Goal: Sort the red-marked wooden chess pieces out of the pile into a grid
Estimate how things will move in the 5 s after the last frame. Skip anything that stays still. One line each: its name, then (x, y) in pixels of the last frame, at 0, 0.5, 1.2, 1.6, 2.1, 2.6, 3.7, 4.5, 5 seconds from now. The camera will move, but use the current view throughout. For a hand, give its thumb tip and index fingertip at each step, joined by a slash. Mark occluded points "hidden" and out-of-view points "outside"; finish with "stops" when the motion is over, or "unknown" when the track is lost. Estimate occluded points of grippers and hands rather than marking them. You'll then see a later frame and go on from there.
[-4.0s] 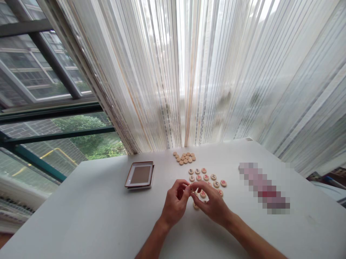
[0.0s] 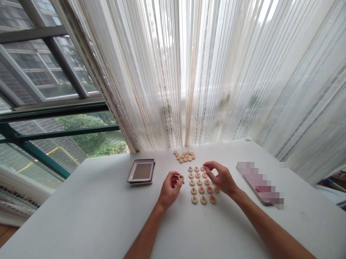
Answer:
round wooden chess piece with black character: (181, 179) (182, 179) (184, 173) (185, 183) stops
round wooden chess piece with black character: (181, 161) (181, 161) (181, 161) (181, 161) (181, 161) (181, 161) hidden (189, 183) (193, 195)
left hand: (183, 178)/(180, 176) (181, 176)/(181, 175) (188, 173)/(185, 172) (190, 183)/(188, 183) (188, 182)/(186, 182) (187, 181)/(186, 181) (183, 169)/(184, 162) (189, 185)/(191, 183) (190, 188)/(193, 192)
right hand: (205, 169)/(203, 168) (222, 158)/(220, 160) (222, 159)/(219, 161) (222, 158)/(219, 162) (221, 159)/(219, 162) (221, 159)/(219, 162) (222, 159)/(218, 161) (205, 185)/(201, 178) (197, 198)/(192, 190)

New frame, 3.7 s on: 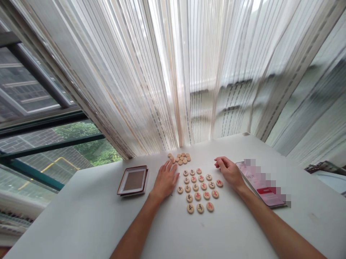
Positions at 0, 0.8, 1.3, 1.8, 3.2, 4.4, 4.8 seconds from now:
round wooden chess piece with black character: hidden (181, 192) (186, 205) (184, 206) stops
left hand: (178, 173)/(179, 164) (180, 194)/(183, 190) (182, 198)/(186, 201) (189, 207)/(186, 203) (184, 213)/(185, 206) (185, 211)/(184, 204) (182, 205)/(184, 206)
right hand: (218, 158)/(215, 160) (199, 193)/(194, 184) (190, 208)/(184, 201) (192, 210)/(185, 206) (191, 214)/(186, 209) (189, 214)/(185, 206) (189, 215)/(185, 209)

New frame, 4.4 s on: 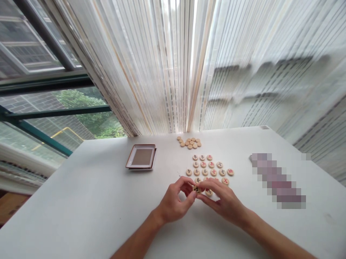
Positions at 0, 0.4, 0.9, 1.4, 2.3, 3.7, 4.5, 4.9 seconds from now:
round wooden chess piece with black character: (197, 190) (197, 191) (197, 188) (195, 187) (198, 181) (187, 164) stops
left hand: (197, 194)/(196, 187) (195, 188)/(195, 189) (196, 192)/(195, 185) (196, 189)/(194, 187) (201, 182)/(197, 179) (189, 161)/(191, 160) (180, 150)/(182, 145) (176, 143)/(181, 137)
right hand: (200, 197)/(198, 189) (200, 197)/(197, 191) (201, 194)/(197, 187) (201, 194)/(195, 190) (206, 187)/(201, 182) (215, 175)/(209, 172) (224, 163)/(220, 161) (225, 161)/(221, 159)

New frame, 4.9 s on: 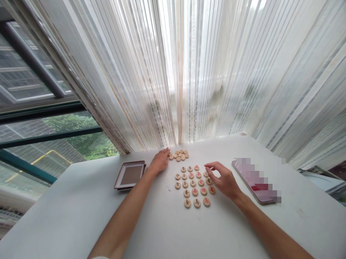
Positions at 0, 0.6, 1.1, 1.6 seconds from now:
round wooden chess piece: (168, 150) hidden hidden (181, 207)
left hand: (166, 157)/(170, 150) (163, 167)/(166, 167) (160, 212)/(171, 204) (182, 209)/(187, 205)
right hand: (208, 170)/(205, 168) (206, 172)/(203, 171) (205, 173)/(201, 172) (191, 188)/(184, 185)

